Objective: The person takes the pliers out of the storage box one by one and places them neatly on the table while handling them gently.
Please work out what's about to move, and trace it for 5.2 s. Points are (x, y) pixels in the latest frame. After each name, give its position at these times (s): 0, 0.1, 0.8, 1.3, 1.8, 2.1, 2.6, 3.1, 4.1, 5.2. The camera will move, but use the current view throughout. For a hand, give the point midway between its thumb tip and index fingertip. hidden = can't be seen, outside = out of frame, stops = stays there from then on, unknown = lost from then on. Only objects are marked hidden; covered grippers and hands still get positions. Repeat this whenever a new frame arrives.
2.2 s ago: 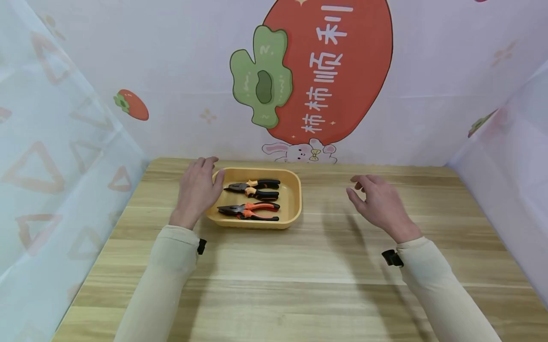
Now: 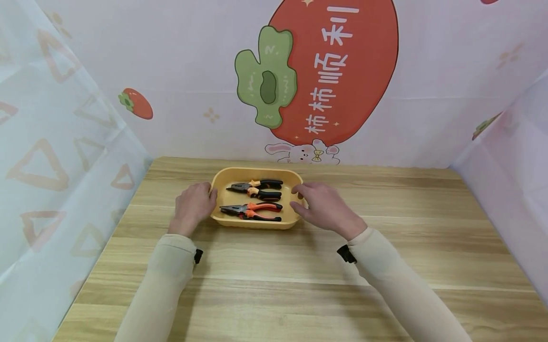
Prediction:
orange and black needle-nose pliers: (250, 210) (250, 210) (250, 210) (250, 210) (250, 210) (250, 210) (250, 210) (250, 210) (253, 204) (269, 196)
right hand: (288, 202) (285, 202) (264, 200) (257, 203) (254, 208) (251, 212) (252, 214) (252, 216) (251, 208) (269, 201)

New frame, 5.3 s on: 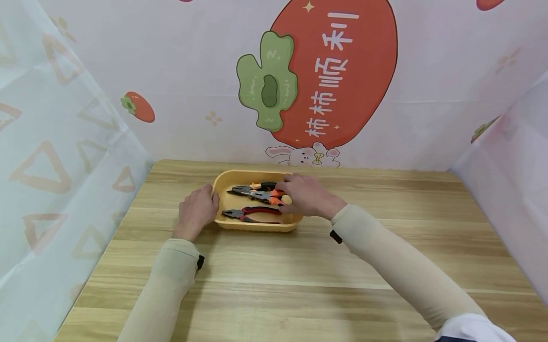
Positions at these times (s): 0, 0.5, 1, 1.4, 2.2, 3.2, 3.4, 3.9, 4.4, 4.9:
orange and black needle-nose pliers: (273, 197) (289, 195) (303, 192) (313, 193) (325, 188) (328, 190) stops
right hand: (274, 202) (288, 200) (301, 198) (311, 198) (324, 197) stops

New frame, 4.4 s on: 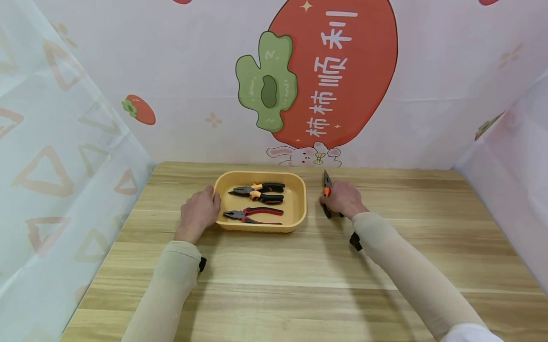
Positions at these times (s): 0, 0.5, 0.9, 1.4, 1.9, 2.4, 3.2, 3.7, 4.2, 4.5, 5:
right hand: (324, 201) (324, 201) (324, 200) (324, 200) (323, 201) (325, 199) (318, 192) (302, 184) (285, 184) (276, 184) (265, 187)

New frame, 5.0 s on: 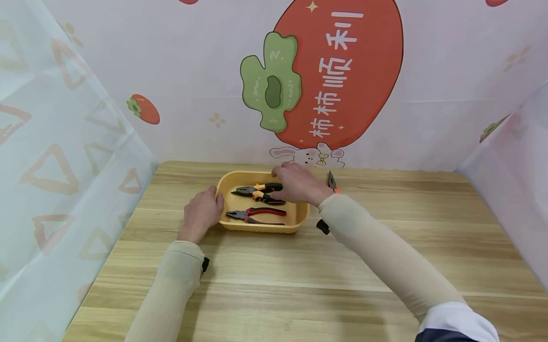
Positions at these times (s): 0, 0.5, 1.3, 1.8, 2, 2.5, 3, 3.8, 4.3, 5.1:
right hand: (268, 187) (261, 189) (258, 193) (257, 195) (257, 195) (258, 193) (258, 193) (259, 194) (259, 191) (259, 190)

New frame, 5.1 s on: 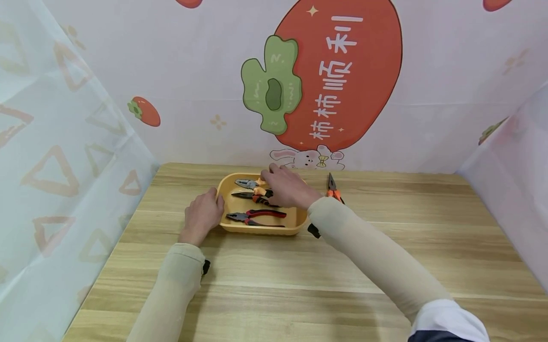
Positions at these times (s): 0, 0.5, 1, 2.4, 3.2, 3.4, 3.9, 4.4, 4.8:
yellow and black combination pliers: (262, 186) (263, 186) (271, 186) (300, 186) (321, 185) (327, 185) (340, 185) (348, 186) (355, 188)
right hand: (259, 191) (262, 190) (269, 192) (299, 193) (320, 192) (325, 191) (338, 192) (347, 192) (351, 195)

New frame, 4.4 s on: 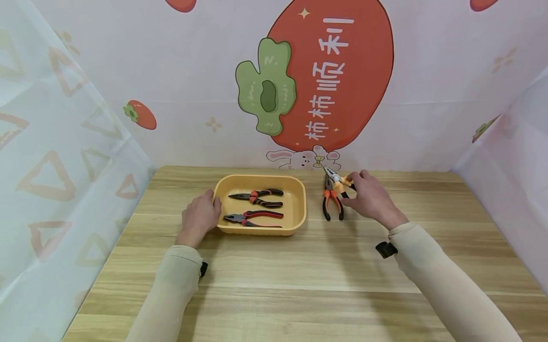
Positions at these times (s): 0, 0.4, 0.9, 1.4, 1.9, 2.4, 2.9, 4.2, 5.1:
yellow and black combination pliers: (343, 185) (351, 187) (353, 191) (354, 192) stops
right hand: (342, 192) (347, 194) (350, 199) (351, 203) (352, 205) (352, 206) (352, 207) (342, 193) (308, 189)

